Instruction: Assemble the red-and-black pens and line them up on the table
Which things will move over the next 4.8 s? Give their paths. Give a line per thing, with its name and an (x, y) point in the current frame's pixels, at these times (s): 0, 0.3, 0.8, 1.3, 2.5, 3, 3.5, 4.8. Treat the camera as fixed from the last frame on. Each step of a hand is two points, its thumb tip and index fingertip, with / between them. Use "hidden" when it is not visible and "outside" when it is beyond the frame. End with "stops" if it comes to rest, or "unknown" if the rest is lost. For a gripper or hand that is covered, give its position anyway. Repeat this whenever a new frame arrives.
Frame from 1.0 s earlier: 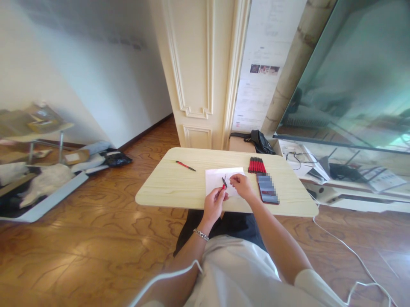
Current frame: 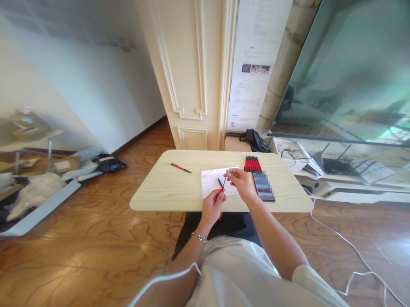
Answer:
thin pen refill: (225, 180) (225, 181) (224, 181) (224, 181) (225, 183) (222, 187) (216, 184) (225, 183)
black pen grip section: (220, 182) (220, 182) (220, 182) (220, 182) (220, 182) (220, 182) (219, 180) (227, 171)
left hand: (223, 194)/(225, 191) (224, 194)/(226, 192) (224, 194)/(226, 192) (225, 194)/(226, 189) (224, 194)/(225, 186) (224, 194)/(223, 186) (217, 192)/(217, 188) (224, 195)/(224, 191)
right hand: (228, 174)/(228, 173) (227, 175)/(227, 173) (227, 175)/(227, 173) (226, 176)/(226, 174) (228, 178)/(227, 177) (225, 184)/(223, 185) (220, 182)/(223, 183) (228, 172)/(228, 165)

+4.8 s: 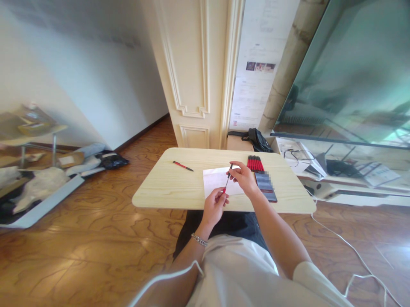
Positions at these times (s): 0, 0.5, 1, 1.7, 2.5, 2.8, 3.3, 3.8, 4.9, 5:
red-and-black pen (red barrel): (223, 194) (222, 195) (225, 201) (226, 205) (227, 204) (227, 203) (227, 204) (227, 203) (222, 196) (219, 192)
black pen grip section: (230, 170) (226, 180) (227, 185) (229, 188) (228, 188) (228, 189) (229, 190) (229, 190) (215, 183) (208, 182)
left hand: (227, 194)/(226, 190) (226, 193)/(224, 187) (228, 196)/(226, 189) (229, 199)/(229, 193) (232, 198)/(230, 198) (231, 199)/(231, 199) (231, 198)/(231, 200) (231, 198)/(231, 199) (223, 192)/(222, 191) (219, 189)/(217, 189)
right hand: (231, 171)/(230, 164) (226, 179)/(225, 173) (229, 180)/(228, 177) (230, 184)/(229, 180) (229, 186)/(228, 185) (228, 186)/(226, 187) (228, 186)/(226, 189) (231, 184)/(227, 186) (230, 189)/(226, 190) (229, 193)/(225, 193)

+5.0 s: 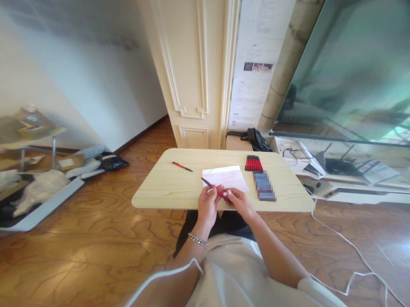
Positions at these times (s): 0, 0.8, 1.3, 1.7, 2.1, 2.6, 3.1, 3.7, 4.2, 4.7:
red-and-black pen (red barrel): (218, 192) (251, 183) (251, 183) (251, 184) (251, 174) (247, 185) (245, 185) (246, 185) (257, 180) (257, 182)
black pen grip section: (207, 182) (242, 194) (242, 194) (244, 192) (240, 173) (238, 184) (236, 186) (238, 185) (249, 189) (250, 192)
right hand: (228, 193)/(224, 192) (261, 169)/(256, 176) (260, 170)/(256, 175) (258, 166)/(253, 172) (263, 167)/(250, 172) (239, 184)/(239, 184) (237, 186)/(236, 188) (239, 185)/(239, 186) (258, 171)/(252, 173) (267, 169)/(257, 177)

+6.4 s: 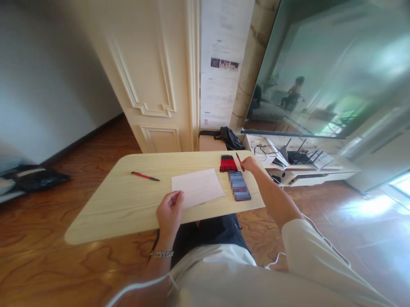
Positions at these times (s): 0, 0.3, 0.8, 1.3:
left hand: (183, 196)/(181, 193) (182, 198)/(180, 195) (178, 197)/(177, 194) (147, 185)/(153, 181)
right hand: (241, 165)/(242, 166) (238, 166)/(240, 167) (237, 165)/(238, 167) (234, 165)/(234, 164)

